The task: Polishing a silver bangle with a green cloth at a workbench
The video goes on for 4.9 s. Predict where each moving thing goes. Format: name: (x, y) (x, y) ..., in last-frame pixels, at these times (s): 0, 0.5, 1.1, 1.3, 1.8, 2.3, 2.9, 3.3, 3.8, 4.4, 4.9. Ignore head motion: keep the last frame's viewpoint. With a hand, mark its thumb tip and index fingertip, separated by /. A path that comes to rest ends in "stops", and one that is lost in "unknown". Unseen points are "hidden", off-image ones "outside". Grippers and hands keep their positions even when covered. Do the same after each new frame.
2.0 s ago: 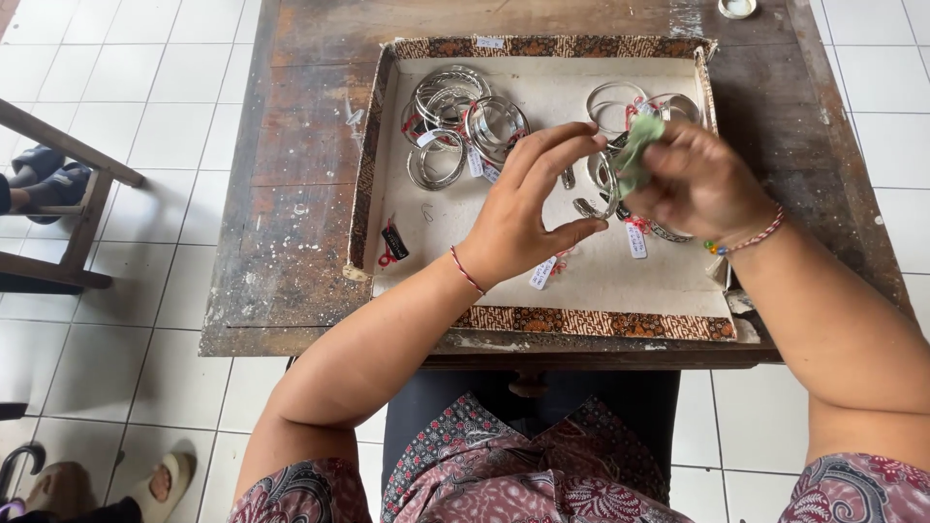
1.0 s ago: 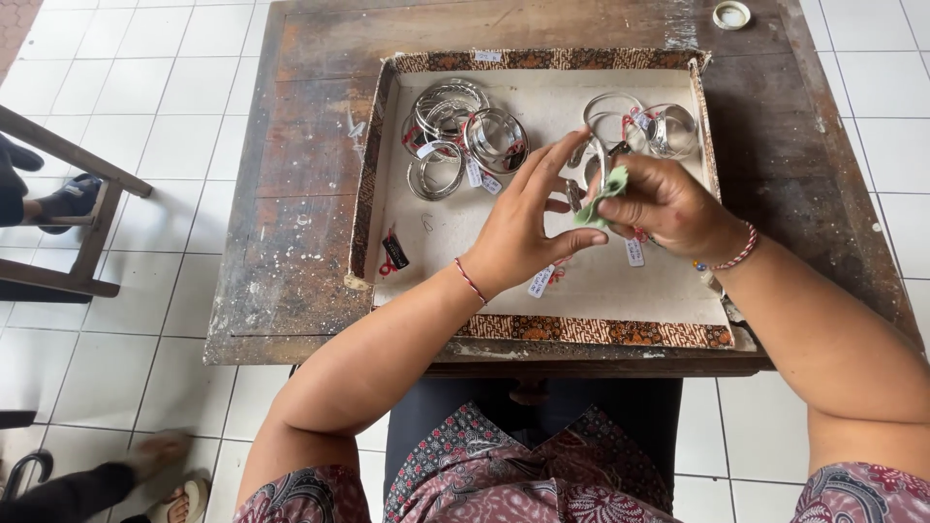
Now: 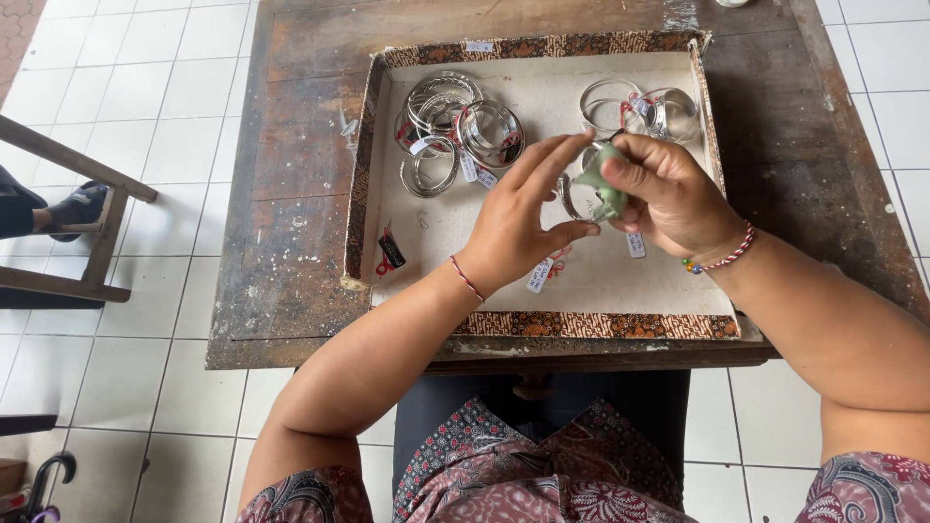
silver open cuff bangle: (581, 182) (583, 181) (580, 169) (584, 173) (581, 169) (576, 174) (576, 178) (578, 173) (555, 151) (564, 160) (554, 151)
green polishing cloth: (604, 180) (611, 187) (598, 189) (596, 198) (584, 198) (589, 206) (594, 208) (598, 216) (614, 168) (599, 166) (596, 168)
left hand: (601, 226)/(588, 128) (597, 223)/(592, 129) (593, 216)/(564, 130) (599, 226)/(575, 138) (594, 216)/(586, 127) (589, 219)/(572, 127) (598, 227)/(582, 130) (598, 229)/(575, 129) (578, 196)/(542, 114) (591, 208)/(551, 115) (577, 195)/(537, 110)
right hand: (607, 160)/(607, 180) (606, 155)/(606, 174) (588, 192)/(593, 194) (592, 190)/(606, 203) (586, 198)/(598, 205) (590, 190)/(592, 210) (592, 185)/(601, 218) (595, 179)/(604, 215) (619, 136)/(612, 147) (622, 151)/(619, 152) (608, 162)/(601, 147)

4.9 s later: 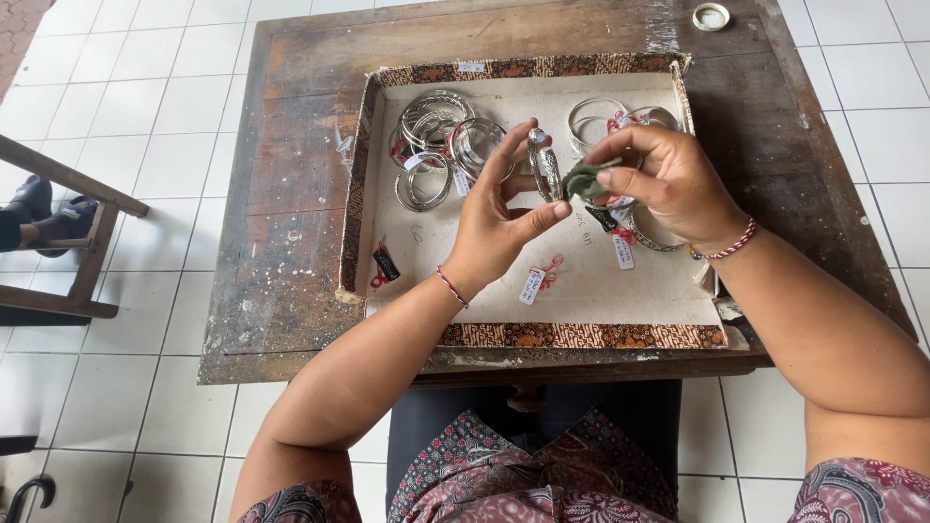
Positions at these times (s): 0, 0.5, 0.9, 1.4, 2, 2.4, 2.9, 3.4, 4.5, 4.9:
silver open cuff bangle: (545, 166) (559, 185) (557, 178) (558, 168) (577, 197) (571, 193) (572, 191) (563, 186) (568, 189) (571, 190)
green polishing cloth: (586, 182) (599, 197) (595, 192) (585, 169) (594, 185) (589, 181) (590, 180) (597, 196) (599, 189) (601, 185)
left hand: (568, 207)/(528, 126) (582, 229)/(551, 138) (571, 220)/(549, 130) (557, 196)/(537, 125) (577, 224)/(568, 158) (580, 226)/(566, 158) (565, 209)/(567, 156) (535, 185)/(556, 151) (540, 187)/(566, 155) (552, 198)/(571, 158)
right hand: (597, 176)/(590, 162) (603, 156)/(592, 159) (608, 175)/(596, 156) (603, 155)/(588, 169) (586, 163)/(598, 156) (581, 173)/(583, 152) (586, 162)/(584, 162) (582, 170)/(583, 186) (589, 163)/(585, 191) (601, 147)/(595, 175)

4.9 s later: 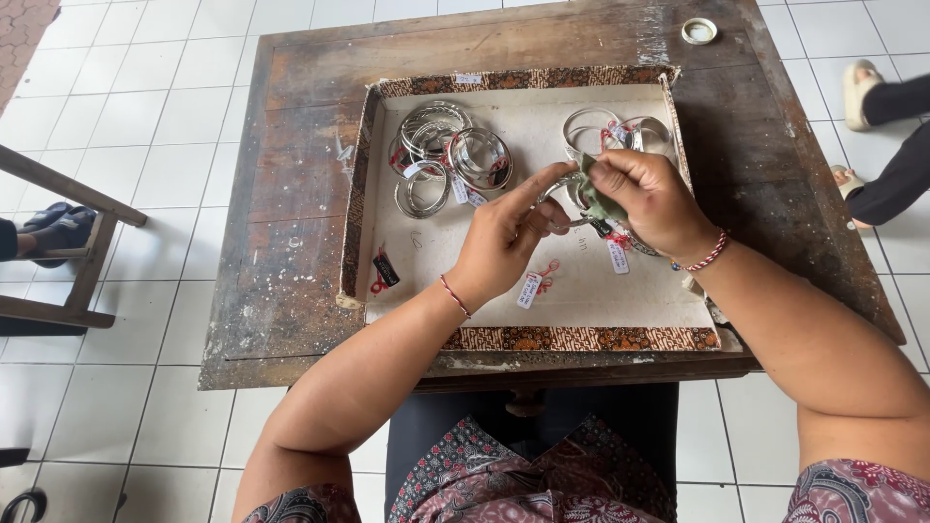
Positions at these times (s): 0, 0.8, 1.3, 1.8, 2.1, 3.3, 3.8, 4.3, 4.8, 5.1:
silver open cuff bangle: (567, 198) (557, 187) (543, 181) (540, 195) (545, 204) (536, 193) (537, 196) (537, 194) (531, 195) (529, 198)
green polishing cloth: (596, 193) (592, 192) (580, 214) (560, 229) (568, 232) (566, 211) (564, 222) (555, 220) (554, 204) (553, 211)
left hand: (549, 205)/(566, 167) (535, 192)/(554, 155) (522, 180)/(536, 144) (528, 183)/(540, 159) (533, 184)/(557, 176) (529, 182)/(542, 171) (530, 181)/(545, 168) (525, 182)/(543, 167) (535, 186)/(544, 169) (534, 189)/(537, 197)
right hand: (595, 156)/(590, 183) (584, 170)/(581, 174) (575, 197)/(563, 205) (553, 219)/(556, 228) (560, 210)/(577, 236) (554, 213)/(555, 208) (552, 208)/(561, 223) (565, 206)/(558, 216) (552, 212)/(557, 192) (552, 225)/(575, 215)

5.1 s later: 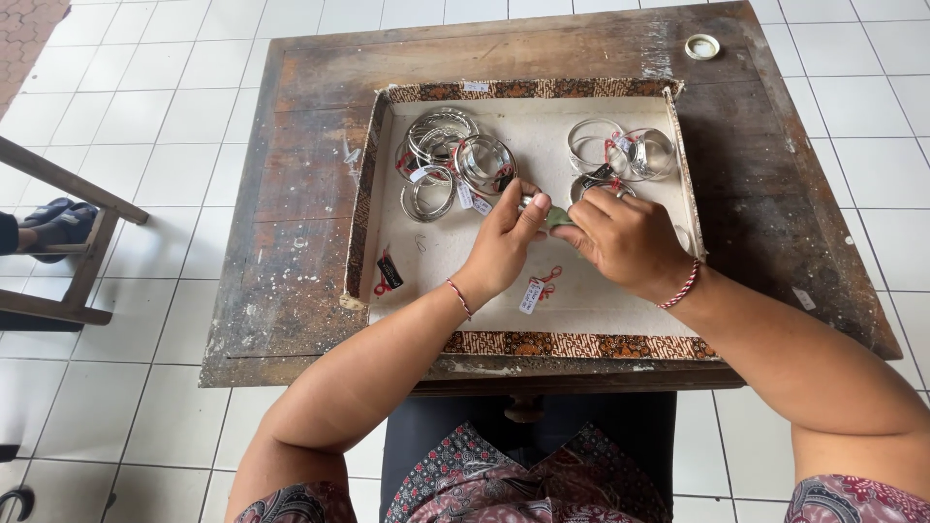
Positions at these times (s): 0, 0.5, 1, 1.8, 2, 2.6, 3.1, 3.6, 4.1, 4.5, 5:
silver open cuff bangle: (535, 205) (549, 205) (556, 210) (546, 208) stops
green polishing cloth: (558, 218) (568, 211) (572, 216) (576, 223) (581, 226) (582, 216) (580, 217) (595, 232) (584, 215) (585, 217) (581, 208)
left hand: (540, 196)/(542, 203) (550, 195)/(547, 219) (552, 200)/(551, 225) (548, 199)/(547, 212) (539, 192)/(549, 211) (537, 189)/(545, 203) (547, 195)/(549, 205) (557, 210)/(554, 213) (538, 192)/(549, 207) (541, 191)/(551, 207) (535, 186)/(544, 204)
right hand: (557, 231)/(580, 223) (564, 222)/(581, 207) (568, 222)/(583, 216) (565, 222)/(586, 232) (567, 212)/(584, 234) (567, 210)/(566, 226) (571, 208)/(570, 226) (568, 210)/(576, 229) (566, 209)/(570, 225) (571, 205)/(571, 225) (565, 213)/(566, 225)

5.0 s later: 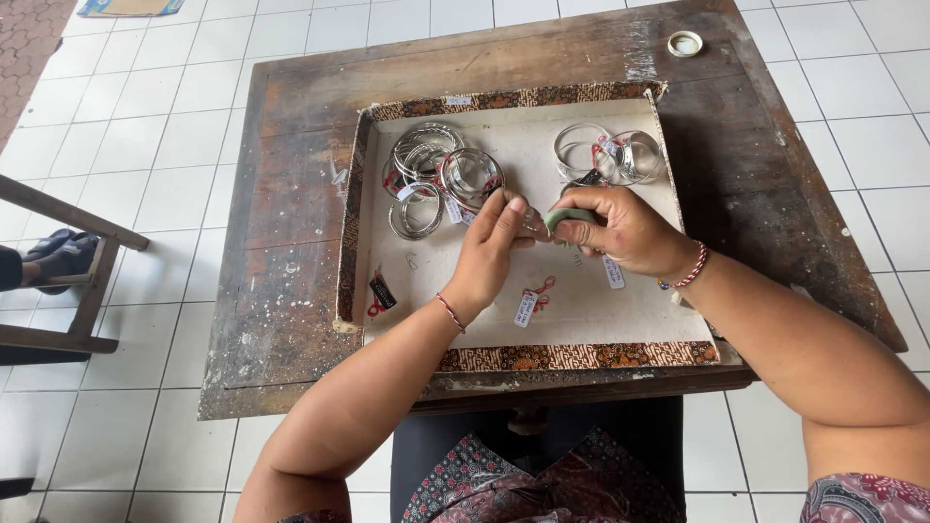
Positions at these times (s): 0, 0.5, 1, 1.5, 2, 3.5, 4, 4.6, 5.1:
silver open cuff bangle: (533, 222) (539, 225) (530, 226) (531, 221) (528, 222) (533, 221) (555, 221) stops
left hand: (518, 200)/(530, 216) (539, 211)/(541, 218) (529, 211)/(537, 219) (519, 204)/(529, 212) (528, 211)/(533, 214) (526, 204)/(532, 229) (536, 219)/(555, 233) (538, 220)/(545, 243) (540, 217)/(545, 243)
right hand: (550, 226)/(553, 236) (548, 230)/(563, 238) (547, 234)/(559, 244) (547, 222)/(553, 234) (544, 238)/(549, 226) (547, 226)/(549, 220) (563, 210)/(565, 200) (553, 214)/(551, 200) (554, 210)/(552, 209)

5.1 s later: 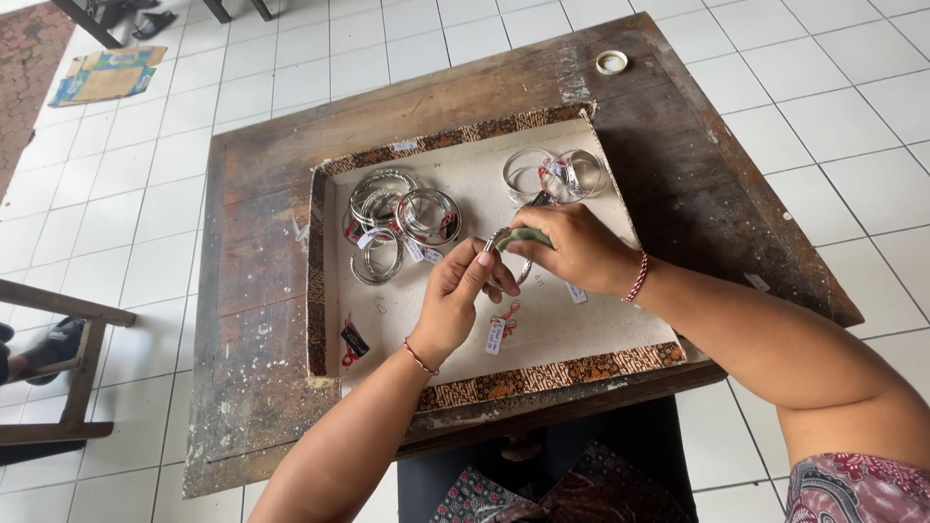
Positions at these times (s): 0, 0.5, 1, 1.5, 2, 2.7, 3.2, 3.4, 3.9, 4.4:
silver open cuff bangle: (507, 257) (514, 263) (509, 254) (505, 251) (509, 249) (506, 239) (490, 226) (491, 245) (502, 249) (501, 247)
green polishing cloth: (526, 237) (521, 239) (537, 252) (533, 269) (534, 254) (518, 243) (495, 249) (508, 246) (527, 232) (523, 244)
left hand: (492, 252)/(502, 275) (507, 266)/(514, 282) (495, 253)/(490, 215) (534, 288)/(497, 213) (533, 283)/(496, 212) (524, 272)/(486, 206) (519, 268)/(479, 206) (524, 274)/(488, 207) (492, 256)/(484, 224) (490, 251)/(513, 244)
right hand: (509, 241)/(507, 239) (515, 243)/(521, 240) (514, 238)/(523, 261) (506, 240)/(512, 255) (520, 236)/(518, 255) (540, 229)/(514, 219) (506, 259)/(513, 262) (507, 254)/(514, 263) (520, 231)/(531, 233) (515, 228)/(529, 236)

